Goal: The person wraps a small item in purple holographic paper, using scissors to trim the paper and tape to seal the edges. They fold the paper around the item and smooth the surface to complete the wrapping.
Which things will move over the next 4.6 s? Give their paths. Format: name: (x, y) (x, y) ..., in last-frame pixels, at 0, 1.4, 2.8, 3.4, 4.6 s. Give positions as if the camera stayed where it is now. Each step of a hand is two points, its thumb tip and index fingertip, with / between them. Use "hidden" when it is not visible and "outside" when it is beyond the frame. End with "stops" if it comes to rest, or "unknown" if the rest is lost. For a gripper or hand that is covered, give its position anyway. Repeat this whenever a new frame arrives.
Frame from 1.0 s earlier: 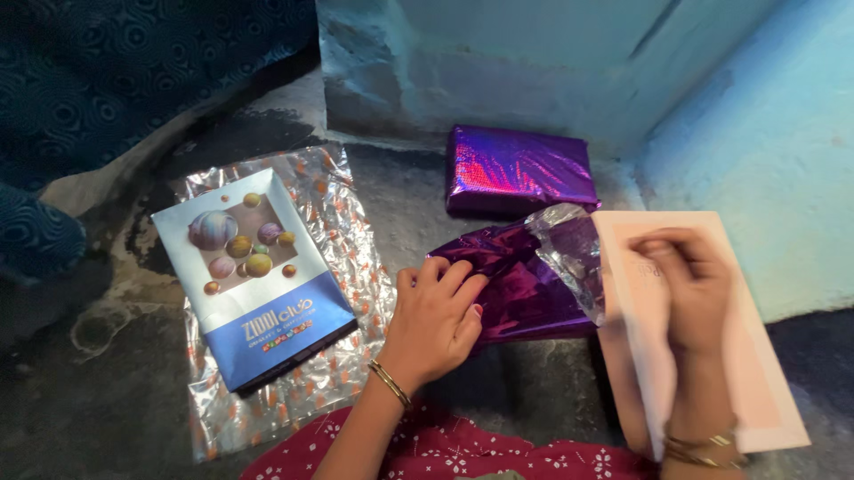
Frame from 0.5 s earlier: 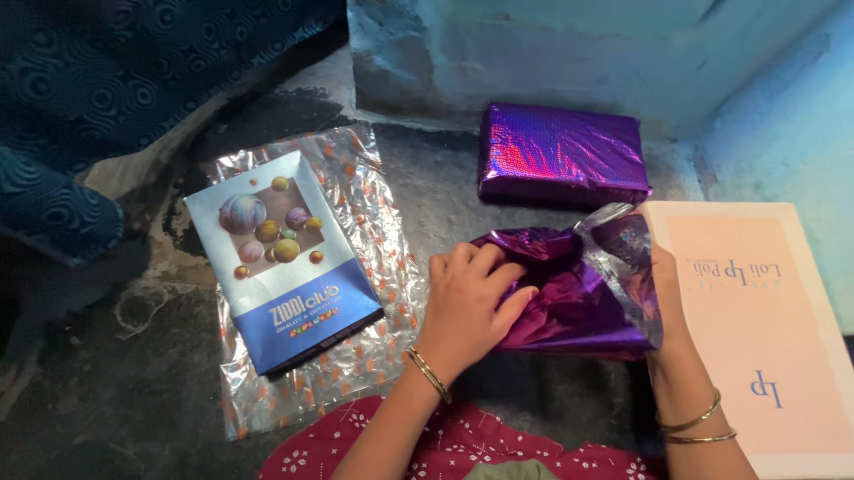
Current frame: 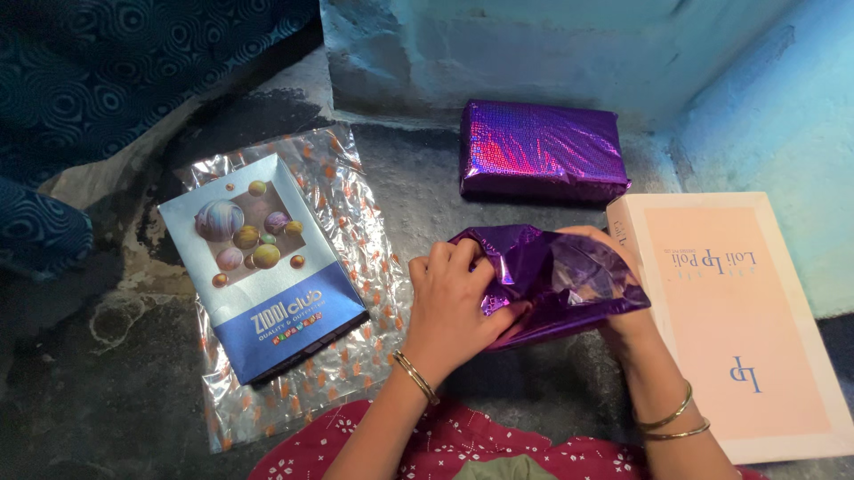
small item in crumpled purple holographic paper: (540, 284) (517, 290) (493, 289) (493, 285) (485, 290)
left hand: (526, 309)/(500, 271) (496, 291)/(497, 277) (494, 226)/(453, 234) (467, 172)/(459, 155) (478, 252)/(479, 234)
right hand: (567, 284)/(558, 241) (533, 297)/(525, 275) (506, 340)/(489, 300) (514, 337)/(493, 293) (509, 386)/(510, 311)

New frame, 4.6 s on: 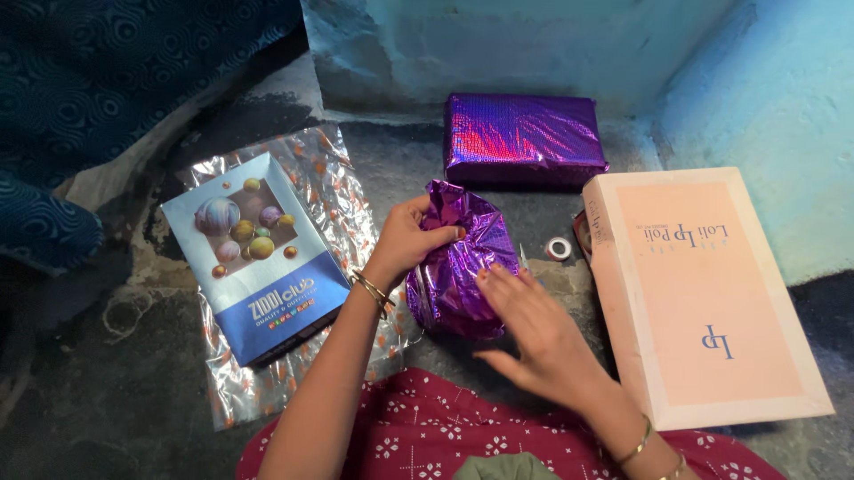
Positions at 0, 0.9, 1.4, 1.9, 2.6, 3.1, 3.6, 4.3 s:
small item in crumpled purple holographic paper: (462, 267) (459, 259) (463, 265) (469, 262) (472, 273) (483, 271) (468, 276) (483, 263)
left hand: (457, 233)/(458, 216) (396, 269)/(384, 227) (464, 335)/(466, 286) (473, 334)/(463, 297) (476, 349)/(477, 290) (484, 355)/(477, 286) (502, 351)/(484, 279) (485, 344)/(468, 281)
right hand: (484, 355)/(479, 281) (502, 309)/(500, 286) (517, 317)/(528, 301) (505, 372)/(409, 305) (550, 329)/(528, 300) (530, 254)/(522, 253) (513, 293)/(469, 261) (532, 331)/(509, 283)

